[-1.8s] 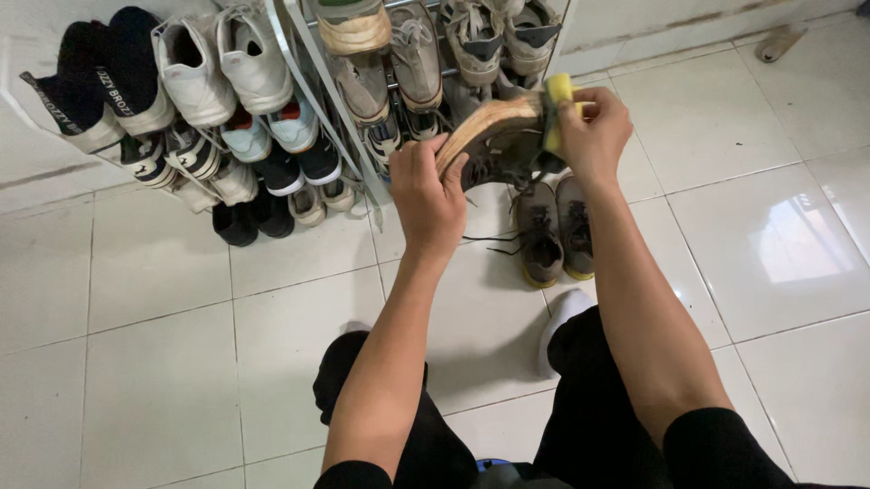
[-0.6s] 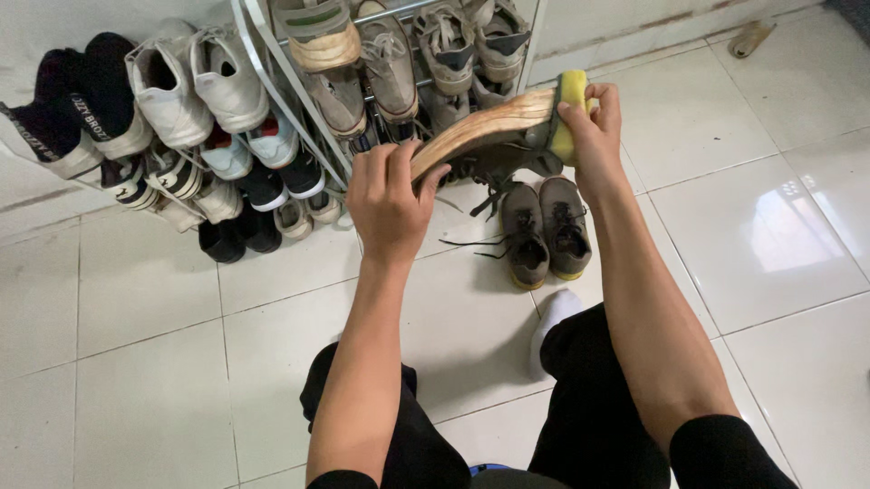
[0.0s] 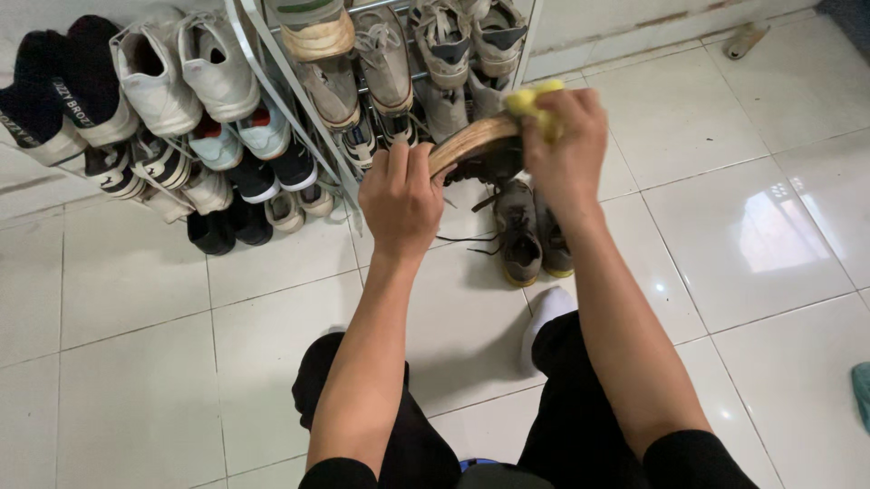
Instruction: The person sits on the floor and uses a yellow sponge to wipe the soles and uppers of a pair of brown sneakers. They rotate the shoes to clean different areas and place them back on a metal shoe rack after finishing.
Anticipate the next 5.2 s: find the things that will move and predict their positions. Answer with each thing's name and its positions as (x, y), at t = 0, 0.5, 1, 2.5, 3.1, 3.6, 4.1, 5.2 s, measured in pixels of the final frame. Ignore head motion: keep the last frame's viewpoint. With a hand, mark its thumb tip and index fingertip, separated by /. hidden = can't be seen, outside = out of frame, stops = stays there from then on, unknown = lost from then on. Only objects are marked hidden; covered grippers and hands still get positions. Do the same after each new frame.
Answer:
yellow sponge: (536, 105) (454, 140) (562, 113) (552, 119) (504, 107) (442, 149) (459, 141) (495, 131)
olive-brown sneaker with tan sole: (484, 147) (504, 135) (485, 144) (477, 141) (456, 138) (472, 169) (479, 171) (484, 157)
left hand: (441, 163)/(424, 148) (437, 166)/(421, 154) (436, 165)/(410, 154) (431, 163)/(407, 149) (418, 159)/(392, 153) (415, 181)/(434, 126) (418, 175)/(423, 130) (495, 165)/(494, 119)
right hand: (531, 119)/(541, 105) (460, 168)/(464, 145) (555, 108)/(569, 97) (550, 110)/(562, 102) (503, 131)/(508, 110) (460, 165)/(451, 134) (497, 152)/(527, 144) (505, 165)/(526, 122)

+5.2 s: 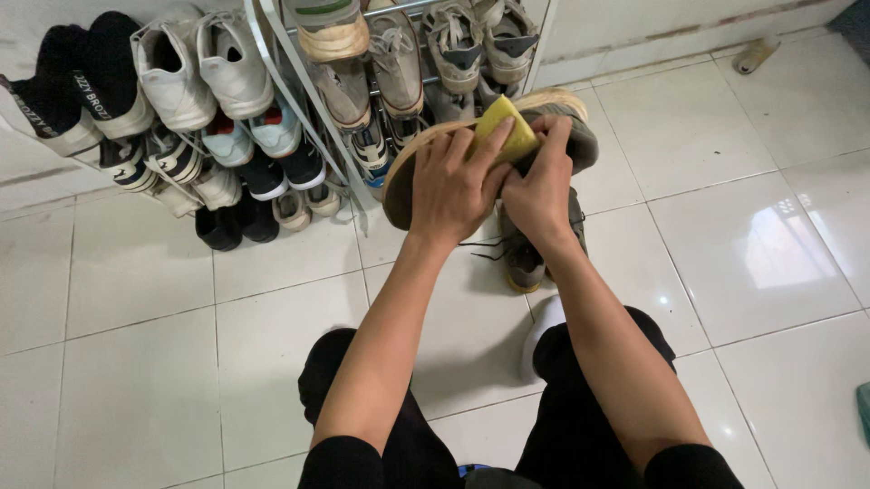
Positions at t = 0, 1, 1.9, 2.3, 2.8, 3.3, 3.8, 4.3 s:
yellow sponge: (504, 130) (431, 119) (409, 120) (480, 135) (475, 130) (400, 114) (450, 123) (372, 132)
olive-brown sneaker with tan sole: (492, 156) (519, 141) (506, 140) (484, 156) (491, 154) (490, 138) (497, 138) (482, 156)
left hand: (502, 165)/(504, 119) (440, 150)/(432, 115) (425, 142)/(411, 115) (479, 159)/(474, 130) (477, 151)/(465, 123) (413, 140)/(399, 111) (455, 148)/(443, 122) (403, 143)/(362, 126)
right hand: (512, 165)/(536, 124) (534, 145)/(570, 132) (515, 145)/(548, 138) (502, 158)/(528, 149) (513, 143)/(531, 145) (526, 137)/(544, 145) (530, 142)/(546, 148) (518, 139)/(536, 132)

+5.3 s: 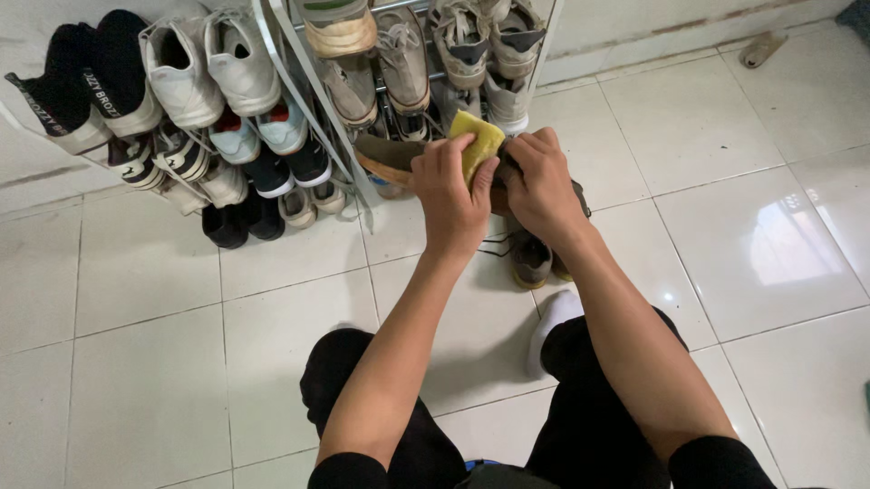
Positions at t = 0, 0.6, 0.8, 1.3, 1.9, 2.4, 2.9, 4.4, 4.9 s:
yellow sponge: (474, 141) (457, 135) (493, 138) (465, 133) (402, 116) (485, 135) (532, 188) (516, 165) (469, 133)
olive-brown sneaker with tan sole: (478, 170) (483, 170) (475, 167) (491, 171) (488, 161) (495, 146) (497, 140) (493, 162) (489, 171)
left hand: (494, 161)/(471, 141) (470, 151)/(455, 137) (502, 169)/(486, 147) (477, 150)/(460, 133) (421, 132)/(405, 118) (489, 161)/(484, 140) (546, 218)/(530, 193) (521, 182)/(513, 164) (476, 152)/(468, 131)
right hand: (508, 170)/(504, 159) (509, 167)/(512, 153) (515, 166)/(516, 157) (523, 157)/(523, 145) (534, 147)/(526, 147) (551, 138)/(535, 136) (546, 137)/(533, 140) (532, 157)/(520, 160) (527, 162)/(514, 165)

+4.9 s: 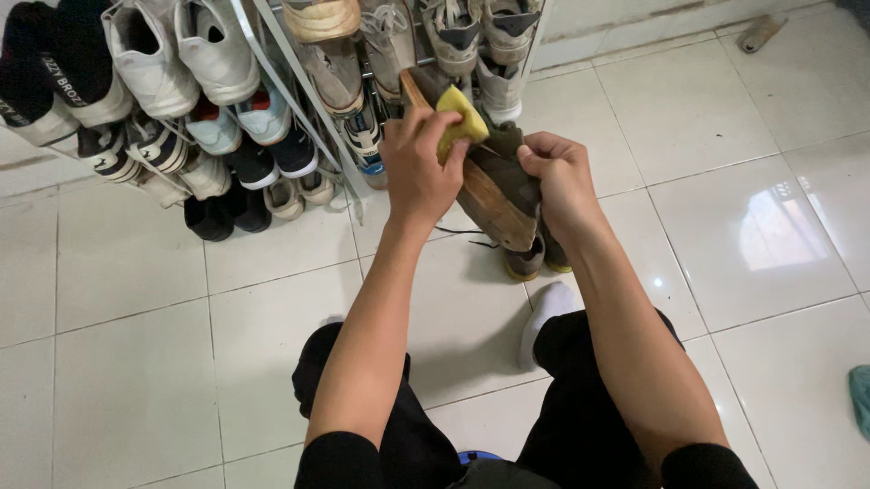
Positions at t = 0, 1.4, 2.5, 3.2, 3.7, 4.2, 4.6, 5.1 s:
yellow sponge: (459, 120) (413, 114) (409, 140) (398, 91) (424, 70) (431, 55) (398, 65) (422, 116)
olive-brown sneaker with tan sole: (481, 160) (484, 151) (354, 106) outside outside outside (369, 7) (369, 7)
left hand: (467, 140)/(458, 117) (423, 124)/(410, 112) (451, 151)/(408, 130) (424, 101)/(395, 74) (450, 79)/(422, 53) (453, 67)/(426, 43) (417, 75)/(391, 61) (442, 117)/(415, 109)
right hand: (520, 150)/(507, 153) (536, 156)/(530, 143) (481, 134)/(493, 94) (435, 122)/(493, 54) (459, 77)/(494, 25) (460, 47)/outside (481, 67)/(512, 35) (490, 151)/(517, 132)

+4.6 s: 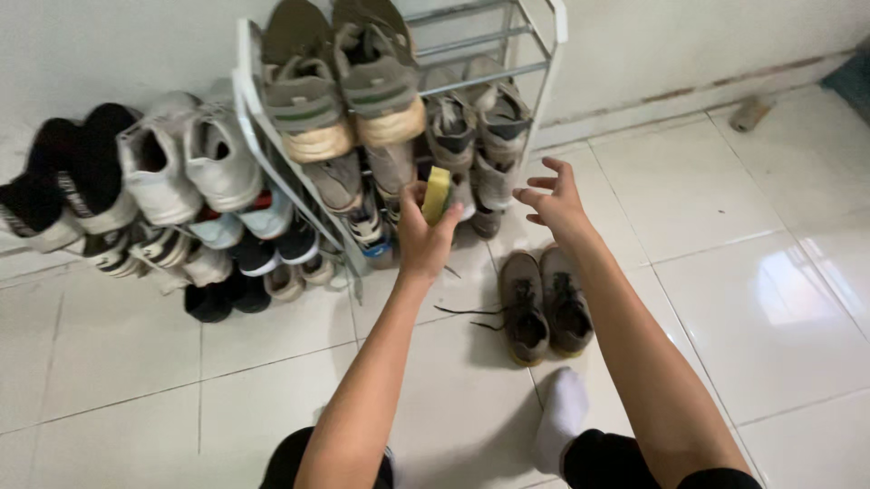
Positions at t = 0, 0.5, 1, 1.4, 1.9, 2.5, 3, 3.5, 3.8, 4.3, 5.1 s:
yellow sponge: (438, 194) (456, 230) (451, 241) (432, 231) (463, 239) (357, 251) (353, 252) (476, 254) (494, 257) (557, 292) (537, 287)
gray-brown sneaker with yellow sole: (565, 300) (565, 300) (509, 215) (513, 204) (494, 269) (481, 304) (482, 318) (501, 310) (496, 312) (496, 307) (503, 297)
left hand: (456, 205)/(431, 189) (476, 233)/(449, 222) (470, 244)/(445, 233) (445, 237)/(422, 222) (476, 269)/(456, 240) (391, 264)/(356, 250) (384, 258)/(356, 251) (494, 273)/(475, 255) (505, 273)/(488, 262) (560, 318)/(550, 302) (525, 300)/(530, 291)
right hand: (516, 193)/(545, 161) (520, 255)/(545, 236) (537, 250)/(528, 249) (561, 218)/(547, 220) (562, 234)/(567, 257) (558, 253)/(577, 212) (549, 336)/(550, 270) (537, 345)/(556, 266) (539, 335)/(558, 268) (534, 319)/(552, 259) (545, 339)/(564, 262)

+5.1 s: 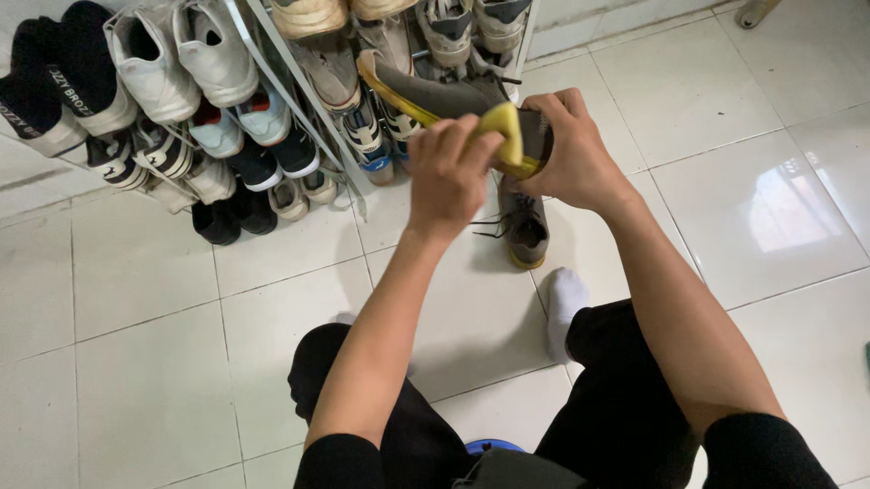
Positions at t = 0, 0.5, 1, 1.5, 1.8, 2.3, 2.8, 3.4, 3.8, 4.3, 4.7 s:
yellow sponge: (500, 133) (516, 127) (390, 91) (407, 88) (434, 101) (354, 92) (449, 105) (484, 117) (354, 92) (376, 84) (465, 116)
gray-brown sneaker with yellow sole: (455, 109) (459, 106) (455, 114) (447, 104) (444, 113) (437, 110) (421, 96) (420, 92) (426, 115) (429, 106) (413, 107)
left hand: (489, 151)/(493, 137) (518, 155)/(508, 136) (408, 111)/(393, 94) (417, 105)/(401, 88) (446, 115)/(431, 104) (369, 109)/(356, 92) (453, 128)/(440, 110) (484, 143)/(474, 123) (370, 104)/(348, 92) (393, 98)/(374, 82) (476, 139)/(456, 119)
right hand: (511, 189)/(526, 104) (512, 180)/(521, 104) (510, 177)/(507, 113) (514, 174)/(503, 115) (507, 177)/(496, 116) (508, 169)/(485, 115) (495, 167)/(493, 100) (491, 165)/(493, 94) (491, 172)/(483, 108) stops

